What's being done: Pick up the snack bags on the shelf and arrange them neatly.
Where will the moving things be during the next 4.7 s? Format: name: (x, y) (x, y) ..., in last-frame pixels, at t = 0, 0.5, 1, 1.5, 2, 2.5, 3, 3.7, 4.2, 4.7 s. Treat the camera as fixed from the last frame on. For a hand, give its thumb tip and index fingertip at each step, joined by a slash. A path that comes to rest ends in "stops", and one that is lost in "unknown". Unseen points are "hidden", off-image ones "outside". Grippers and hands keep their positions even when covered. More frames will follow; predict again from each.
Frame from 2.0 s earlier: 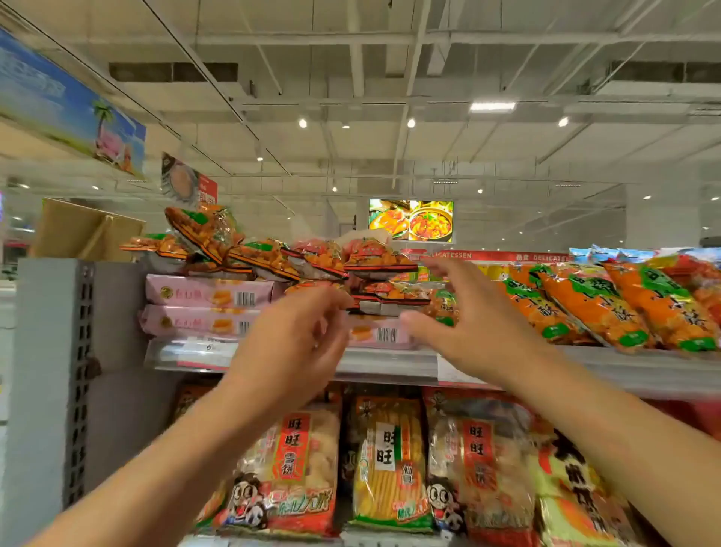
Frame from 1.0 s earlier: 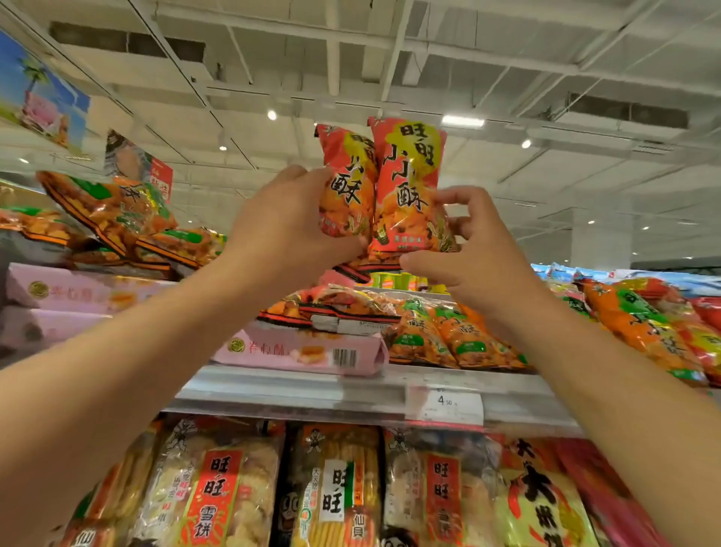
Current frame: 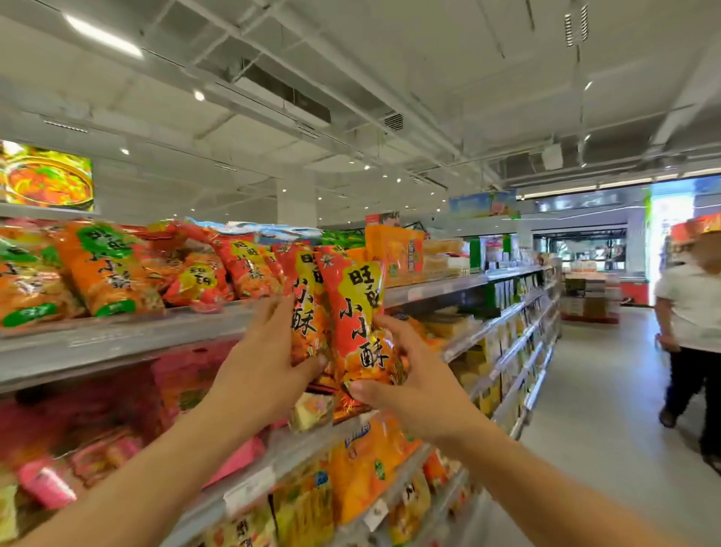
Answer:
red and yellow snack bag: (308, 314) (327, 254) (307, 245) (310, 262) (313, 262) hidden hidden hidden hidden hidden
red and yellow snack bag: (359, 333) (386, 274) (343, 238) (337, 259) (340, 258) hidden hidden hidden hidden hidden
left hand: (327, 357)/(299, 289) (340, 287)/(317, 253) (319, 263)/(299, 244) (331, 276)/(308, 260) (337, 267)/(306, 247) (131, 369)/(109, 369) unknown
right hand: (347, 381)/(372, 308) (379, 302)/(392, 270) (338, 258)/(346, 236) (336, 272)/(334, 254) (334, 271)/(335, 251) (183, 333)/(152, 308) outside unknown

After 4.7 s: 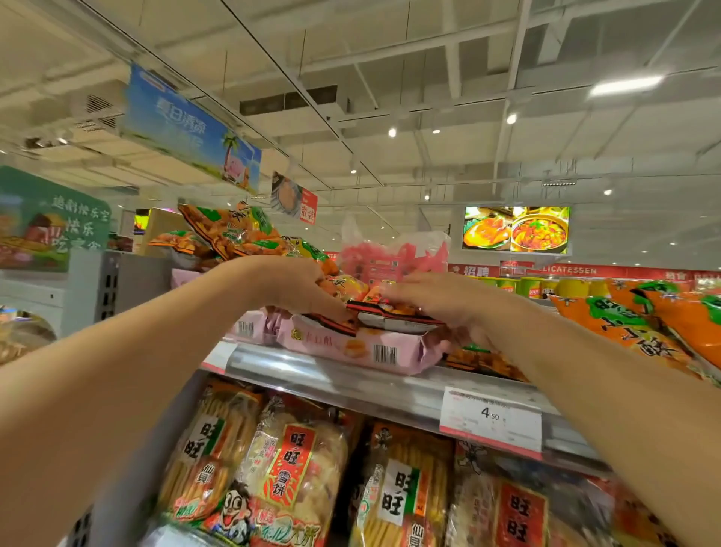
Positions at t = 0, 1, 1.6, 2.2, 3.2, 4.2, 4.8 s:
red and yellow snack bag: (336, 299) outside outside outside outside stops
red and yellow snack bag: (391, 309) outside hidden outside outside stops
left hand: (345, 319)/(318, 311) outside unknown
right hand: (375, 287)/(387, 298) outside unknown

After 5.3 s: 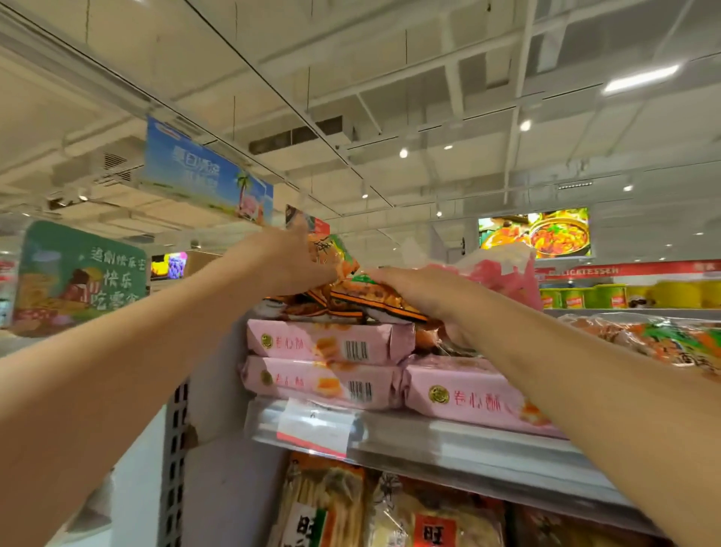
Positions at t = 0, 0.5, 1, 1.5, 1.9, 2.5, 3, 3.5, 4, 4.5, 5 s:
orange and green snack bag: (327, 254) (330, 231) (511, 218) outside outside outside outside outside stops
orange and green snack bag: (377, 297) (394, 262) (597, 258) outside outside outside outside outside stops
left hand: (336, 268)/(300, 223) (343, 242)/(305, 212) (549, 297)/(505, 188) outside outside outside outside outside outside (390, 523)/(350, 427) (315, 284)/(303, 255)
right hand: (360, 272)/(374, 300) (375, 282)/(402, 255) (567, 297)/(614, 199) outside unknown

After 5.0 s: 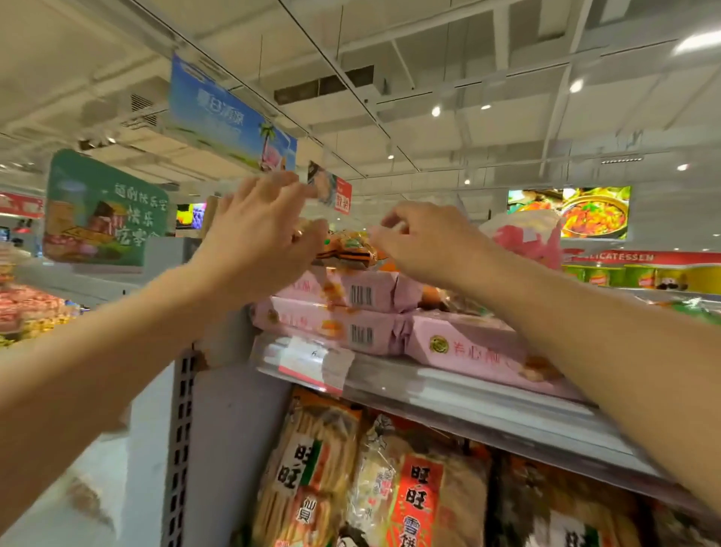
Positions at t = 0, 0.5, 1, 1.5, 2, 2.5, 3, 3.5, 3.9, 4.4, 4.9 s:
orange and green snack bag: (293, 229) (289, 235) (296, 237) (335, 176) (569, 195) outside outside outside outside hidden hidden
orange and green snack bag: (347, 249) (345, 253) (354, 250) (394, 169) (680, 151) outside outside outside outside hidden hidden
left hand: (324, 223)/(315, 195) (315, 233)/(283, 236) (319, 239)/(297, 233) (351, 190)/(329, 139) (605, 218)/(578, 194) outside outside outside outside outside/(700, 463) (445, 490)/(478, 418)
right hand: (368, 229)/(383, 237) (310, 234)/(348, 249) (319, 240)/(347, 249) (362, 208)/(406, 145) (624, 251)/(693, 110) outside outside outside outside outside/(702, 361) (610, 417)/(599, 339)

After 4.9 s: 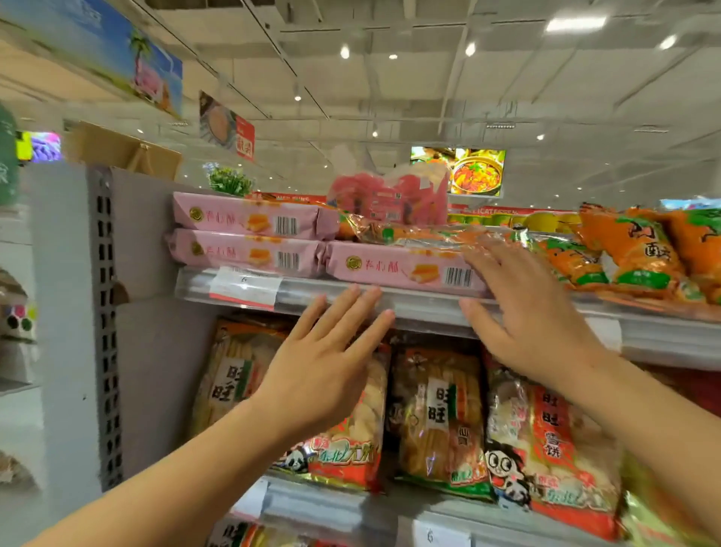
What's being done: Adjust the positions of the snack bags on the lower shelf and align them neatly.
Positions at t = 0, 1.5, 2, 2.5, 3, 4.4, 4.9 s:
red-trimmed bag of round rice crackers: (344, 423) (336, 401) (292, 387) (199, 420) (291, 427) (421, 421) (413, 423)
green-trimmed bag of stick rice crackers: (439, 420) (437, 421) (428, 410) (323, 400) hidden (317, 402) hidden
left hand: (359, 366)/(382, 314) (340, 451)/(282, 410) (284, 432)/(244, 382) (171, 486)/(131, 423) (273, 497)/(228, 430) (416, 492)/(412, 419) outside/(489, 491)
right hand: (464, 298)/(462, 250) (426, 477)/(474, 437) (429, 467)/(459, 442) (320, 449)/(347, 427) (365, 425)/(374, 414) (450, 458)/(470, 413) outside/(612, 525)

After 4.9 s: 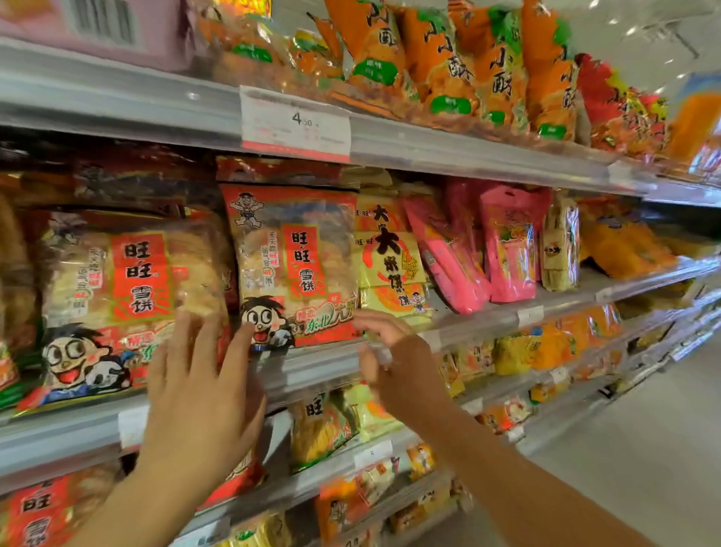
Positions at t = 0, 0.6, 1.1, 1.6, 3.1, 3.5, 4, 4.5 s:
pink bag of snack rolls: (445, 250) (445, 250) (445, 250) (455, 250) (430, 244) (439, 242) (387, 260) (368, 268)
pale yellow rice cracker pack: (560, 240) (560, 240) (560, 240) (560, 240) (576, 240) (598, 247) (536, 260) (444, 251)
left hand: (257, 397)/(240, 338) (405, 392)/(406, 338) (466, 347)/(463, 301) (485, 280)/(477, 260) (460, 274)/(444, 259) (463, 276)/(468, 257) (413, 311)/(401, 287) (388, 321)/(378, 293)
right hand: (362, 348)/(343, 325) (456, 355)/(443, 333) (511, 333)/(499, 307) (529, 301)/(519, 274) (577, 253)/(582, 250) (610, 261)/(596, 263) (540, 288)/(538, 280) (455, 263)/(467, 260)

